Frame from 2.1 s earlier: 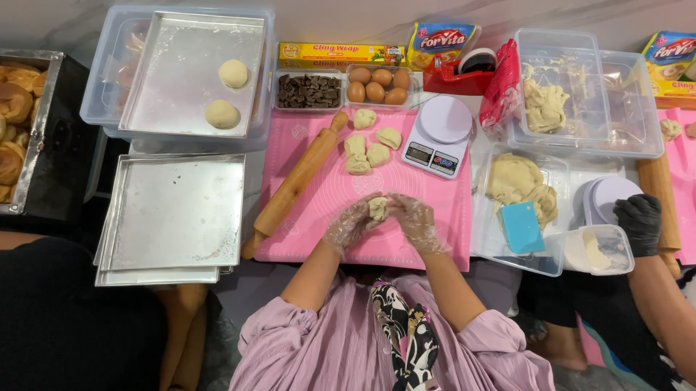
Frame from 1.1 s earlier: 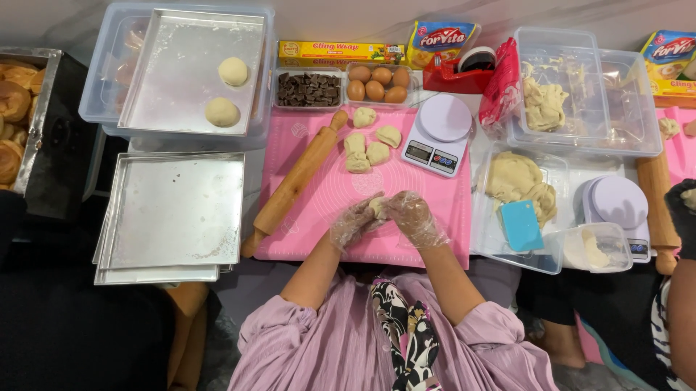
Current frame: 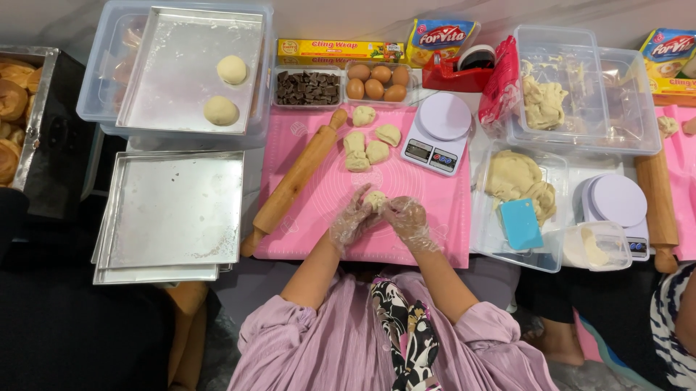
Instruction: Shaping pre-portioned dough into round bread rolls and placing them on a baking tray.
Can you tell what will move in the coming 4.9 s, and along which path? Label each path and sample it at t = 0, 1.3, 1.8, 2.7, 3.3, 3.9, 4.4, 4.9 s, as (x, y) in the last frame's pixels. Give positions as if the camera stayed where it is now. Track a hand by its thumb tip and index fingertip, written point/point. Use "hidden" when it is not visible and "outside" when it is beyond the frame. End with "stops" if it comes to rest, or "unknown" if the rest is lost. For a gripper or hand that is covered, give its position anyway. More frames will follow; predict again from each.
left hand: (371, 205)/(371, 189) (370, 205)/(374, 187) (369, 204)/(373, 187) (376, 206)/(381, 196) (382, 214)/(384, 192) (377, 205)/(383, 191) stops
right hand: (376, 211)/(386, 208) (378, 211)/(383, 204) (386, 206)/(391, 200) (391, 212)/(389, 204) (382, 213)/(385, 204) (392, 210)/(391, 202) (385, 209)/(388, 202) (376, 213)/(380, 205)

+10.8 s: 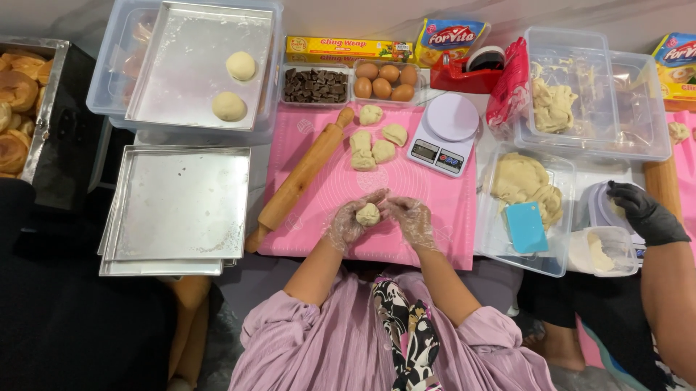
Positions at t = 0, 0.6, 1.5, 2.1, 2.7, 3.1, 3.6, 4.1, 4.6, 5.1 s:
pale dough piece: (368, 214) (374, 208) (397, 203) stops
left hand: (366, 204)/(382, 192) (360, 189)/(383, 189) (376, 189)/(383, 186) (377, 188)/(387, 181) (376, 191)/(385, 181) (371, 194)/(382, 184) (374, 198)/(384, 183) (385, 208)/(388, 183) (387, 211)/(385, 182) (390, 213)/(391, 188)
right hand: (383, 208)/(384, 200) (369, 224)/(377, 197) (396, 215)/(414, 188) (401, 210)/(412, 187) (387, 212)/(405, 191) (386, 215)/(402, 187) (385, 220)/(392, 193) (380, 217)/(408, 181) (383, 214)/(418, 182) (387, 216)/(414, 190)

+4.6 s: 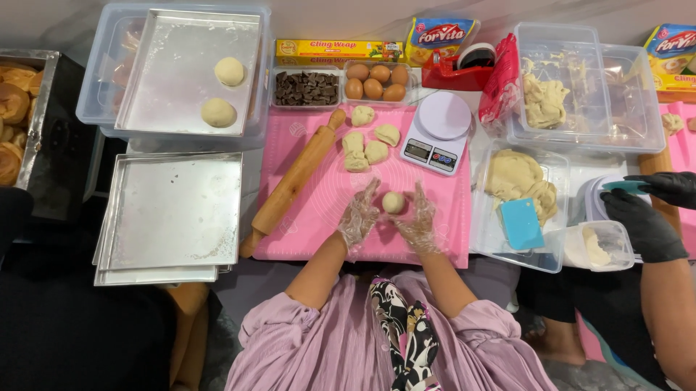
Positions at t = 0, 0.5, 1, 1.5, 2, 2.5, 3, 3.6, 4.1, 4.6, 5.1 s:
pale dough piece: (393, 202) (390, 204) (389, 203) (392, 208) (389, 210) (391, 201) (399, 203) (417, 212) (426, 202) (424, 199) (404, 211)
left hand: (382, 212)/(380, 182) (385, 213)/(386, 188) (370, 202)/(367, 176) (333, 182)/(332, 184) (335, 182)/(334, 176) (336, 188)/(334, 178) (333, 194)/(331, 178) (329, 191)/(329, 180) stops
right hand: (379, 215)/(413, 181) (383, 216)/(409, 190) (373, 216)/(406, 185) (374, 205)/(376, 206) (376, 207)/(383, 190) (378, 214)/(404, 177) (382, 199)/(390, 189) (397, 207)/(401, 203) (406, 200)/(415, 191) (398, 200)/(414, 187) (388, 213)/(395, 197)

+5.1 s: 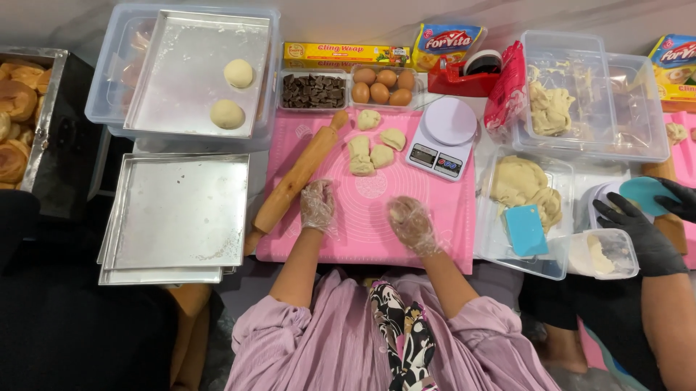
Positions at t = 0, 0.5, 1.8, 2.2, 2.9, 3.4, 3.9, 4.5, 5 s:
pale dough piece: (403, 213) (411, 204) (410, 207) (409, 208) (428, 194) (415, 197) (405, 206) (422, 210) (433, 198)
left hand: (329, 190)/(331, 182) (328, 187)/(330, 178) (329, 187)/(332, 179) (329, 188)/(332, 179) (329, 185)/(332, 179) (327, 186)/(329, 179) (314, 180)/(310, 165) (324, 198)/(326, 181) (323, 197)/(325, 181)
right hand: (387, 215)/(394, 199) (390, 224)/(424, 186) (392, 220)/(417, 189) (390, 216)/(412, 188) (400, 192)/(414, 178) (395, 198)/(407, 185) (392, 209)/(398, 194) (401, 210)/(414, 198) (411, 193)/(430, 181)

